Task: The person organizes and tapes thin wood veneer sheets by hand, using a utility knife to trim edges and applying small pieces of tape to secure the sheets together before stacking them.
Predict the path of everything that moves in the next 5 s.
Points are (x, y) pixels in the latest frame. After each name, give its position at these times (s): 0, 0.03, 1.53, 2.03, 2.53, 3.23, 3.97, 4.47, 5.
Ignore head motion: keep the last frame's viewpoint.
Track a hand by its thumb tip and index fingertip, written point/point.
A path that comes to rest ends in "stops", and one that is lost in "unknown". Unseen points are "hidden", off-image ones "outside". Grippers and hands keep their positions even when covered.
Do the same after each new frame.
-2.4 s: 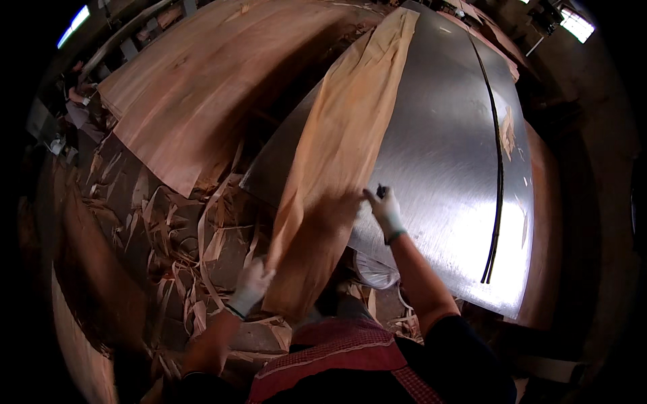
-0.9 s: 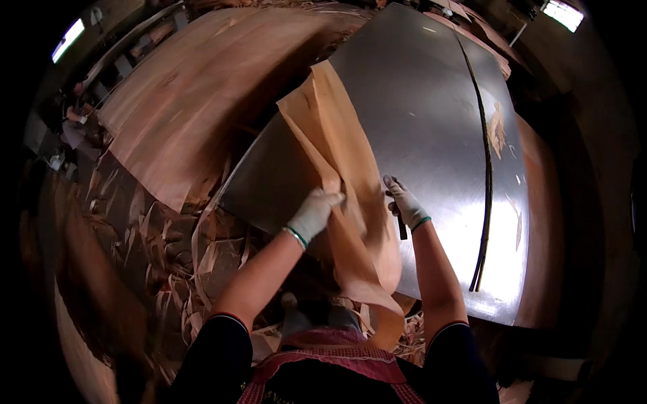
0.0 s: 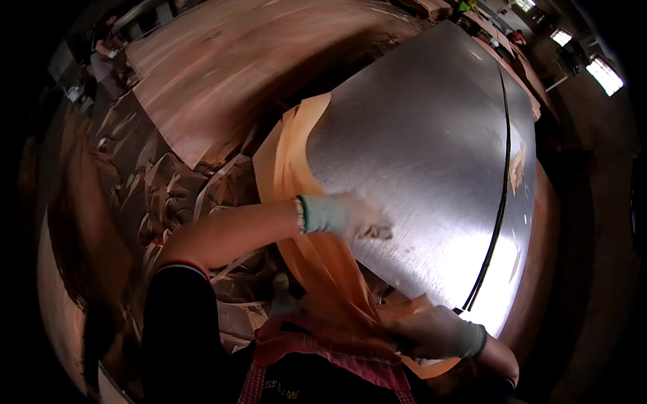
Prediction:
long narrow veneer strip: (329, 278) (335, 277) (394, 147) (399, 147) (384, 163) (384, 152) (397, 154) (407, 156) (410, 159)
short veneer offcut: hidden hidden hidden hidden hidden hidden hidden (263, 222) (252, 258)
dark utility knife: hidden hidden hidden (337, 194) (318, 220) (323, 170) (328, 183) (338, 183) (371, 207)
left hand: (385, 236)/(376, 231) (385, 247)/(368, 245) (317, 245)/(292, 209) (319, 224)/(306, 211) (304, 229)/(295, 214) (302, 221)/(296, 211) (314, 220)/(317, 219) (291, 244)/(287, 239) (206, 276)/(202, 270)
right hand: (405, 344)/(392, 326) (409, 350)/(395, 336) (337, 195)/(330, 183) (338, 193)/(335, 181) (325, 233)/(313, 209) (323, 172)/(318, 156) (329, 181)/(328, 167) (341, 186)/(339, 167) (361, 224)/(340, 199)

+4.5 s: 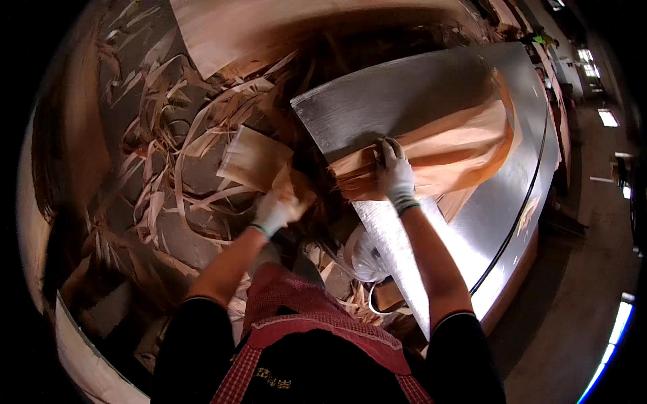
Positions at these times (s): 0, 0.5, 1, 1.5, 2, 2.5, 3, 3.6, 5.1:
long narrow veneer strip: (450, 151) (454, 155) (351, 159) (188, 251) (194, 400) outside outside outside outside
short veneer offcut: (263, 167) (239, 204) (202, 248) (138, 346) hidden outside outside stops
dark utility knife: (378, 157) (408, 198) (325, 248) hidden hidden hidden outside (295, 372) outside
wide ragged veneer piece: hidden hidden hidden hidden (321, 388) (321, 388) (321, 388) (321, 388) (336, 396)
left hand: (298, 206)/(293, 198) (186, 229)/(181, 219) (166, 353)/(153, 328) unknown
right hand: (380, 161)/(385, 139) (390, 212)/(377, 177) (310, 267)/(307, 247) unknown

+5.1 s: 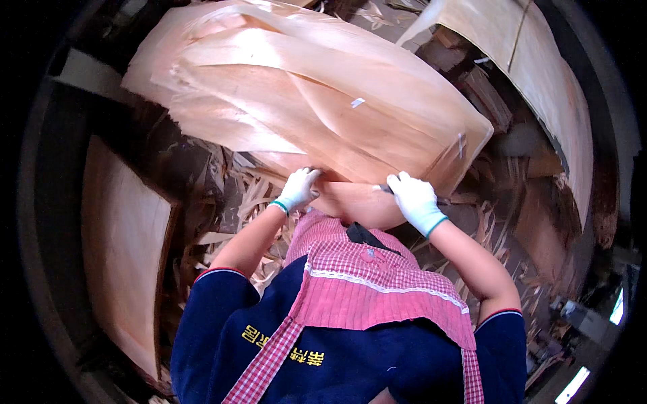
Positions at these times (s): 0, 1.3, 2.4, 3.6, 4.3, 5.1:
dark utility knife: (386, 189) (492, 144) (370, 385) hidden hidden hidden
long thin stick: outside outside outside outside (505, 400) (507, 376)
wide ragged veneer piece: (329, 190) (345, 103) (474, 204) hidden hidden hidden
left hand: (317, 189)/(319, 171) (259, 9)/(263, 7) (462, 246)/(469, 241) (489, 372)/(488, 373) (515, 345)/(515, 344) (517, 345)/(516, 343)
right hand: (397, 190)/(396, 184) (486, 149)/(489, 148) (366, 395)/(362, 396) (443, 391)/(444, 388) (498, 375)/(497, 374) (472, 360)/(466, 359)

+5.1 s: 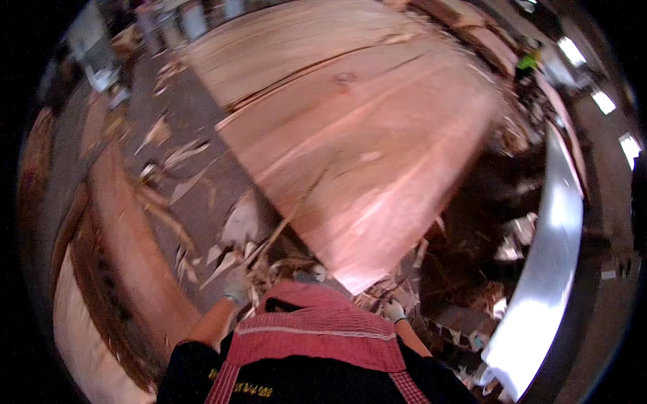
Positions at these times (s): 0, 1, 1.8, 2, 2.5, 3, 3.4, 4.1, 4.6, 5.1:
dark utility knife: hidden hidden hidden hidden hidden (313, 284) hidden hidden (323, 272) (321, 276)
long thin stick: (295, 210) (495, 234) (533, 309) (528, 306) stops
bunch of large pinkish veneer sheets: (364, 141) (364, 141) (364, 141) (364, 141) (364, 141) (333, 159) (334, 150) (353, 142) (364, 128) (363, 133)
left hand: (250, 276)/(245, 268) (332, 263)/(337, 256) (291, 247)/(287, 249) (277, 245)/(271, 243) (249, 188)/(247, 194) (221, 154)/(219, 158) (226, 124)/(228, 124) (231, 47)/(234, 47) (212, 127)/(214, 127) (224, 151)/(224, 148)
right hand: (381, 299)/(385, 298) (440, 263)/(440, 265) (497, 358)/(498, 361) (477, 324)/(477, 322) (329, 274)/(321, 281) (335, 278)/(329, 277) (366, 262)/(370, 265) (426, 232)/(427, 236) (338, 266)/(341, 267) (335, 272)/(340, 273)

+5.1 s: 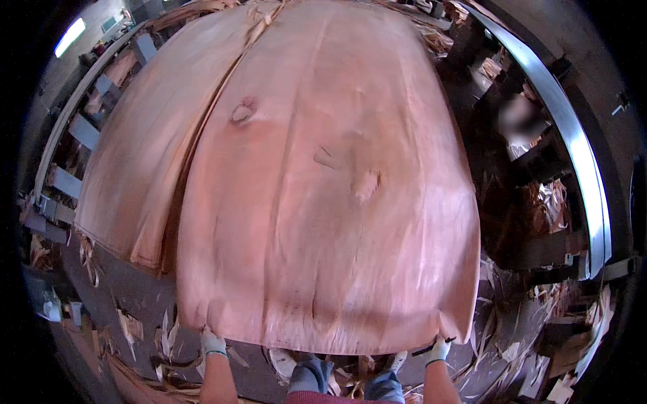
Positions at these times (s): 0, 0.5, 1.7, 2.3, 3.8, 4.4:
dark utility knife: (429, 348) (423, 349) (443, 353) (441, 335) (437, 308) (441, 309)
bunch of large pinkish veneer sheets: (334, 157) (345, 177) (350, 251) (335, 225) (393, 208) (399, 221)
left hand: (210, 321)/(206, 314) (217, 322)/(218, 317) (191, 315)/(191, 312) (259, 314)/(244, 304) (242, 289)/(224, 272) (220, 281)/(211, 274)
right hand: (439, 333)/(443, 330) (428, 335)/(431, 334) (453, 331)/(462, 326) (428, 334)/(433, 328) (425, 311)/(436, 302) (439, 311)/(444, 305)

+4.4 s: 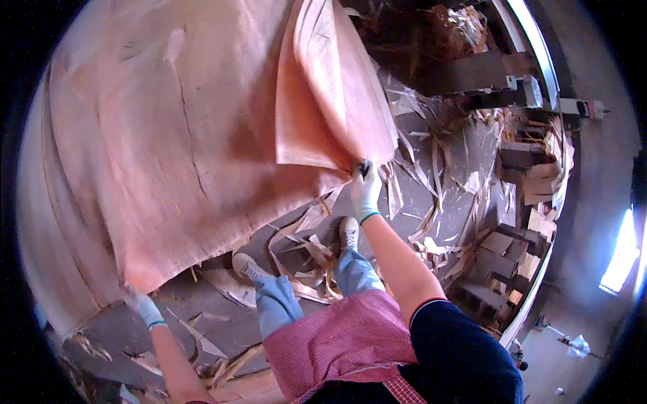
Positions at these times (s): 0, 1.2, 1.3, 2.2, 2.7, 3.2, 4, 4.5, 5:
dark utility knife: (364, 169) (393, 141) (391, 141) (399, 144) (424, 145) (395, 176) (413, 155) (393, 144) (420, 156)
bunch of large pinkish veneer sheets: (197, 86) (262, 51) (260, 52) (270, 55) (292, 72) (245, 70) (296, 64) (274, 70) (287, 68)
left hand: (129, 275)/(122, 274) (362, 149)/(353, 149) (365, 148)/(357, 146) (309, 116)/(293, 117) (365, 151)/(350, 143) (342, 138)/(337, 132) (375, 163)/(365, 141) (336, 130)/(327, 133) (357, 148)/(345, 146)
right hand: (363, 172)/(366, 162) (389, 145)/(391, 140) (388, 145)/(389, 140) (396, 145)/(394, 144) (415, 123)/(411, 123) (396, 149)/(394, 151) (405, 147)/(402, 144) (387, 145)/(390, 141) (421, 121)/(409, 121)

